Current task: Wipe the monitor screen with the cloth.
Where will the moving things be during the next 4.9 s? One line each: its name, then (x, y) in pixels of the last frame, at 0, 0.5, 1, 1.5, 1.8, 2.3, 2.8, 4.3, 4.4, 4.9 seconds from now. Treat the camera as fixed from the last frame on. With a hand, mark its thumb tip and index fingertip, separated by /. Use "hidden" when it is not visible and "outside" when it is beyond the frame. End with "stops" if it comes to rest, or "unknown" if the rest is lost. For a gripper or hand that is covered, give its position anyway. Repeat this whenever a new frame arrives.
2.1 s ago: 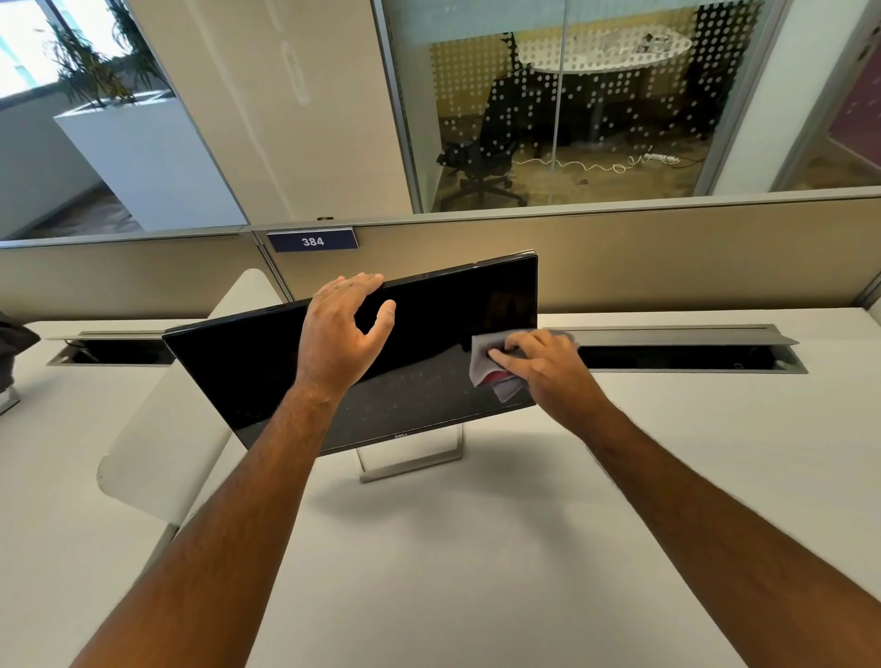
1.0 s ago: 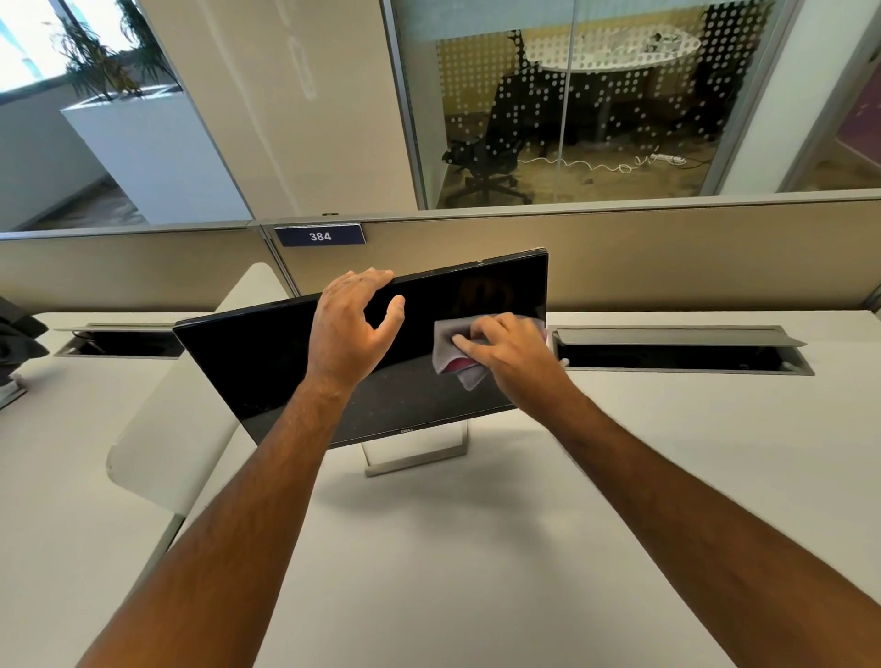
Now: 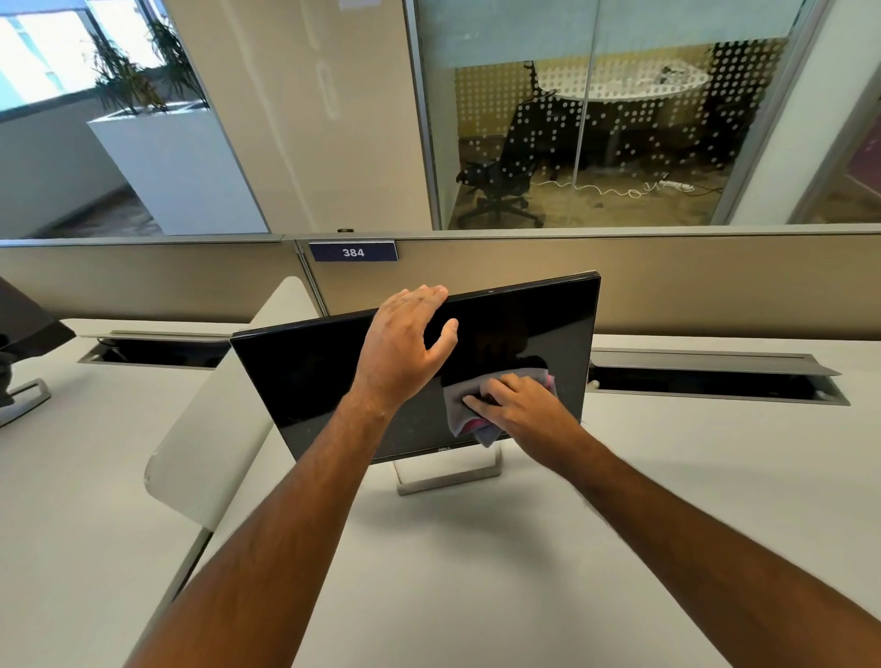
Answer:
grey cloth with pink patch: (486, 401) (448, 393) (419, 385) (404, 388) (384, 419) (352, 398) (348, 401) (314, 457) (326, 461) (354, 438)
left hand: (449, 320)/(441, 289) (378, 333)/(377, 297) (303, 337)/(303, 310) (302, 340)/(303, 311) (298, 341)/(302, 310) (252, 353)/(248, 322) (233, 356)/(247, 326) stops
right hand: (506, 440)/(475, 396) (467, 429)/(436, 385) (435, 419)/(406, 378) (420, 410)/(392, 375) (405, 455)/(370, 419) (369, 421)/(337, 387) (357, 428)/(327, 389) (323, 487)/(292, 449) (335, 493)/(306, 456) (372, 479)/(335, 439)

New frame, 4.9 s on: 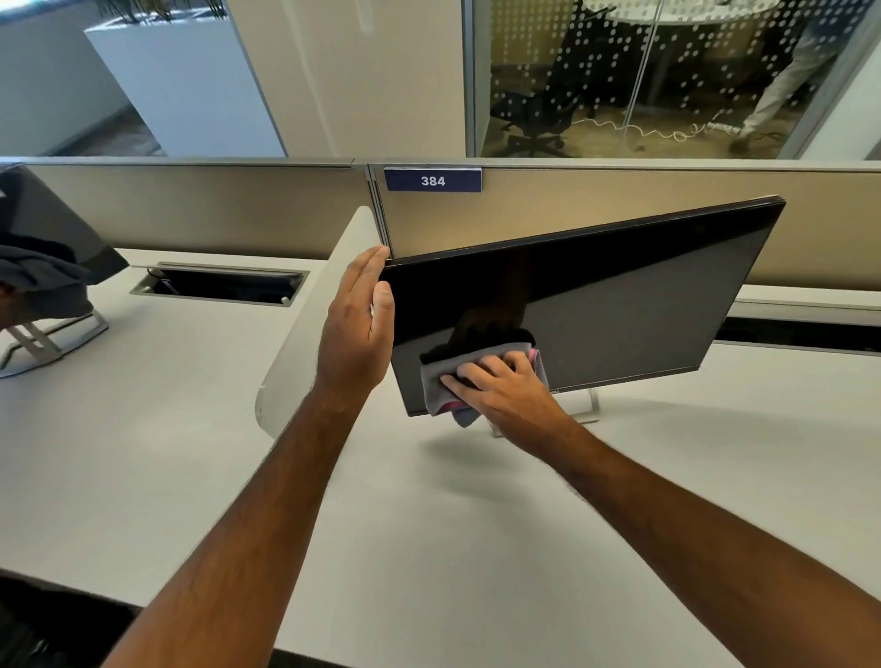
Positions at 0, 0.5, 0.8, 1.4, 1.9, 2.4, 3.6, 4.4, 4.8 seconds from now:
grey cloth with pink patch: (472, 377) (515, 352) (549, 377) (562, 376) (575, 360) (611, 324) (681, 356) (722, 332) (705, 348)
left hand: (380, 283)/(377, 251) (386, 281)/(385, 251) (384, 278)/(382, 249) (492, 261)/(473, 232) (581, 251)/(552, 219) (583, 253)/(555, 222) (570, 254)/(555, 225) stops
right hand: (491, 419)/(454, 377) (529, 388)/(501, 349) (564, 415)/(532, 380) (586, 418)/(549, 380) (601, 403)/(563, 366) (625, 358)/(599, 316) (699, 377)/(667, 348) (727, 345)/(707, 330) (701, 366)/(696, 344)

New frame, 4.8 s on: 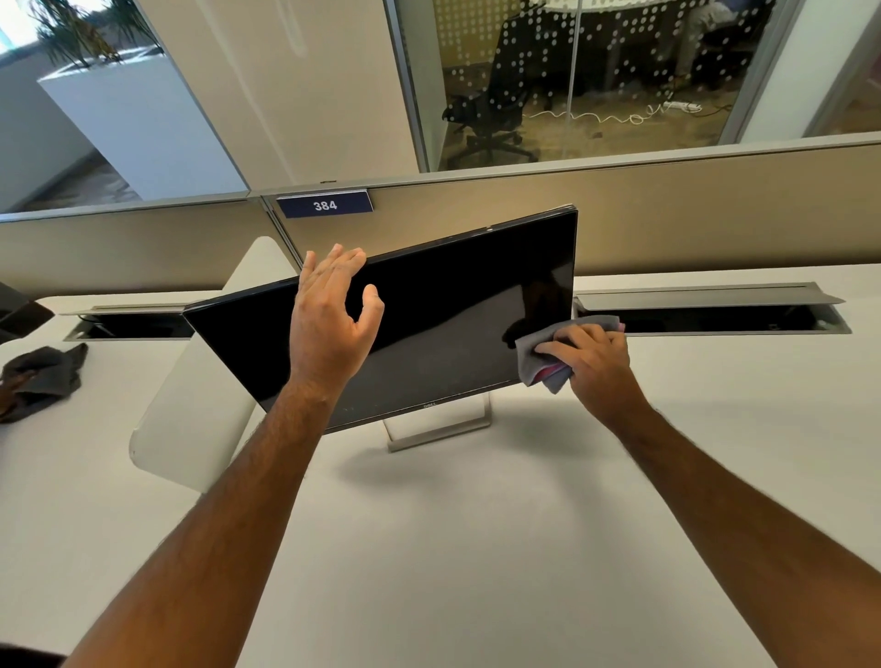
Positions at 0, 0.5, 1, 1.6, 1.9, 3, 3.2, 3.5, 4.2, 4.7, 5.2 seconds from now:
grey cloth with pink patch: (559, 350) (558, 376) (460, 406) (525, 381) (459, 406) (424, 417) (403, 424) (475, 405) (427, 416) (445, 395) (386, 415)
left hand: (366, 284)/(359, 256) (365, 285)/(358, 257) (365, 287)/(358, 258) (365, 285)/(359, 258) (365, 286)/(358, 258) (366, 285)/(355, 254) (366, 286)/(355, 254) (366, 287)/(355, 255) (369, 291)/(354, 254) (290, 307)/(271, 266) (254, 319)/(227, 285)
right hand: (558, 368)/(549, 347) (565, 405)/(548, 380) (470, 424)/(448, 398) (539, 395)/(521, 375) (472, 426)/(454, 401) (444, 429)/(419, 405) (421, 437)/(397, 412) (481, 417)/(466, 392) (444, 430)/(430, 407) (458, 419)/(453, 390) (399, 440)/(392, 413)

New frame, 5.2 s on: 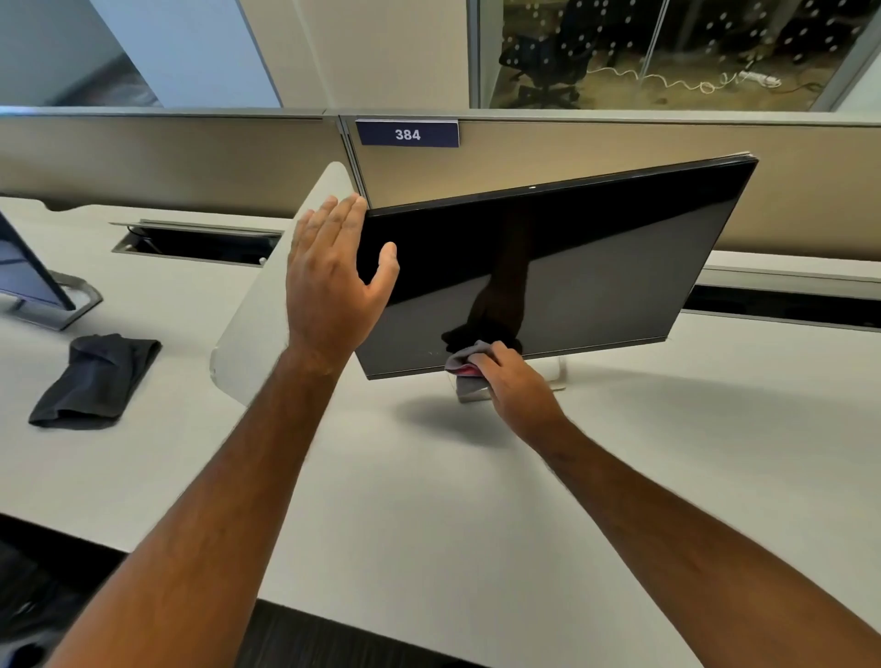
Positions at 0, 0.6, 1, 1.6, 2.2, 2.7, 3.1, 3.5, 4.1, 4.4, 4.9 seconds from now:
grey cloth with pink patch: (471, 365) (481, 369) (414, 377) (394, 369) (355, 364) (366, 372) (397, 385) (371, 386) (451, 376) (442, 376) (360, 395)
left hand: (380, 241)/(351, 200) (378, 249)/(350, 204) (381, 252)/(349, 205) (345, 261)/(315, 212) stops
right hand: (482, 392)/(478, 364) (499, 390)/(485, 368) (435, 392)/(418, 372) (426, 385)/(392, 359) (390, 382)/(356, 351) (395, 391)/(368, 362) (423, 413)/(409, 378) (392, 400)/(377, 376) (469, 384)/(452, 368) (442, 388)/(440, 367) (385, 406)/(367, 382)

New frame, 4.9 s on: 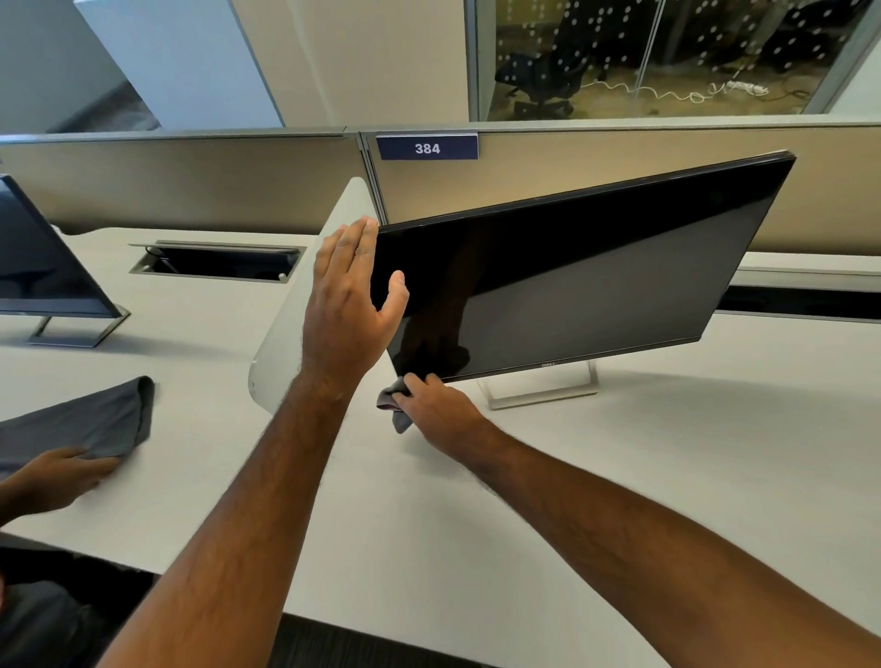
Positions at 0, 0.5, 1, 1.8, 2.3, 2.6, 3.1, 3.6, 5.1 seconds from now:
grey cloth with pink patch: (398, 404) (508, 379) (540, 376) (661, 351) (628, 357) (703, 340) (777, 256) (786, 183) (551, 384)
left hand: (395, 271)/(365, 224) (394, 265)/(366, 222) (410, 255)/(378, 218) (591, 229)/(570, 180) (650, 216)/(632, 168) (652, 216)/(634, 170) (655, 218)/(635, 173) (657, 219)/(634, 171) (555, 251)/(543, 189)
right hand: (424, 414)/(404, 391) (520, 389)/(504, 366) (539, 383)/(533, 368) (667, 360)/(665, 349) (631, 368)/(622, 352) (715, 340)/(707, 343) (802, 237)/(783, 225) (780, 214)/(787, 184) (564, 372)/(563, 371)

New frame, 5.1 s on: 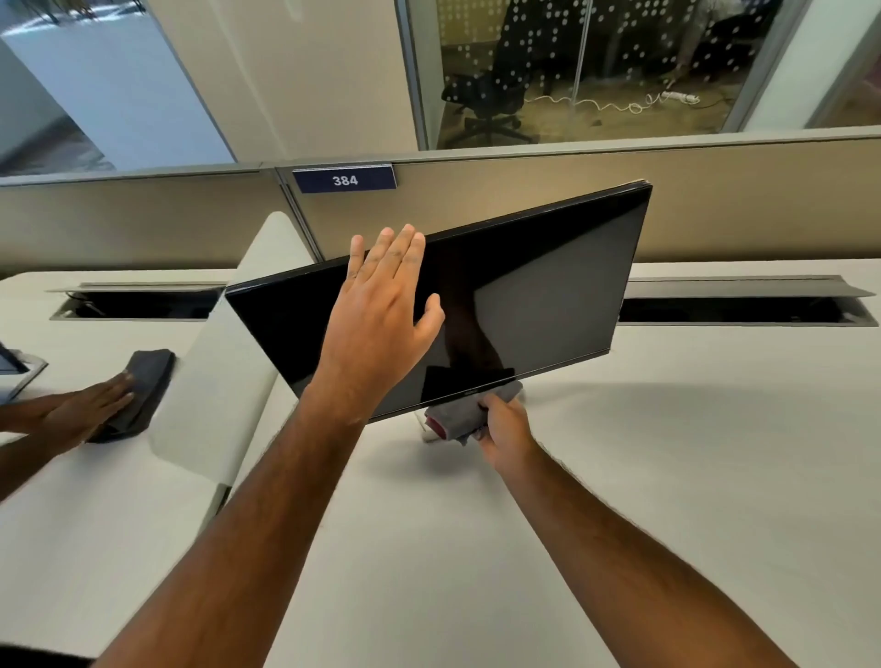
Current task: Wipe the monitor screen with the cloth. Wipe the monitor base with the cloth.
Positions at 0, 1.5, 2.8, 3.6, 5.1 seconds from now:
grey cloth with pink patch: (468, 413) (274, 457) (231, 344) (346, 455) (546, 398)
left hand: (429, 293)/(412, 233) (228, 445)/(254, 428) (260, 368)/(267, 372) (349, 455)/(343, 448) (446, 458)/(426, 427)
right hand: (479, 400)/(481, 398) (286, 439)/(270, 408) (351, 312)/(336, 257) (360, 314)/(334, 261) (558, 421)/(562, 390)

